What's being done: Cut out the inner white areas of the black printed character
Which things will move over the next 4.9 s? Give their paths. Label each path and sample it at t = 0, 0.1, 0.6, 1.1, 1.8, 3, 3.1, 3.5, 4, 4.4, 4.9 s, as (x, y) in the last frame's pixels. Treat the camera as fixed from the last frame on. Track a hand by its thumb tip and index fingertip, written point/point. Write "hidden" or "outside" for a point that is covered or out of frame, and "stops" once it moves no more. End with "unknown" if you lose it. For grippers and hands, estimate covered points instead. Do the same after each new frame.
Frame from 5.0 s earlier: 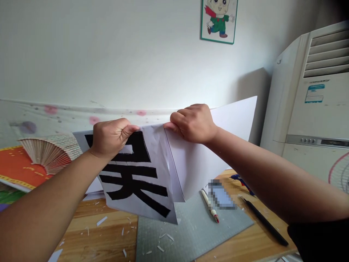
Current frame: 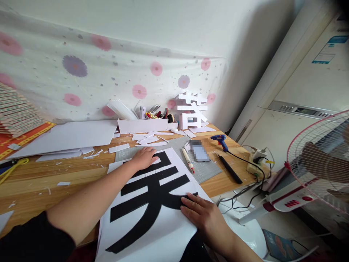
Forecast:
white sheet with black printed character: (153, 191) (153, 190) (150, 184) (150, 180) (151, 178) (150, 182) (150, 182) (149, 185) (149, 183) (149, 181) (147, 180)
cream craft knife with red tip: (188, 160) (188, 160) (188, 160) (188, 160) (188, 160) (188, 160) (188, 160) (188, 160) (186, 155) (189, 140) (225, 138)
left hand: (157, 158)/(156, 152) (151, 159)/(151, 153) (151, 219)/(159, 193) (143, 246)/(157, 206) (120, 237)/(157, 205) (148, 171)/(158, 162) (150, 177)/(159, 164) (156, 185)/(160, 166) (161, 184)/(162, 167) stops
right hand: (189, 216)/(181, 210) (189, 213)/(179, 208) (182, 213)/(173, 198) (182, 213)/(179, 196) (179, 212)/(177, 185) (152, 243)/(142, 208) (154, 243)/(143, 210) (169, 232)/(153, 229) (187, 160)/(186, 157) (189, 145)/(184, 143) (218, 133)/(223, 135)

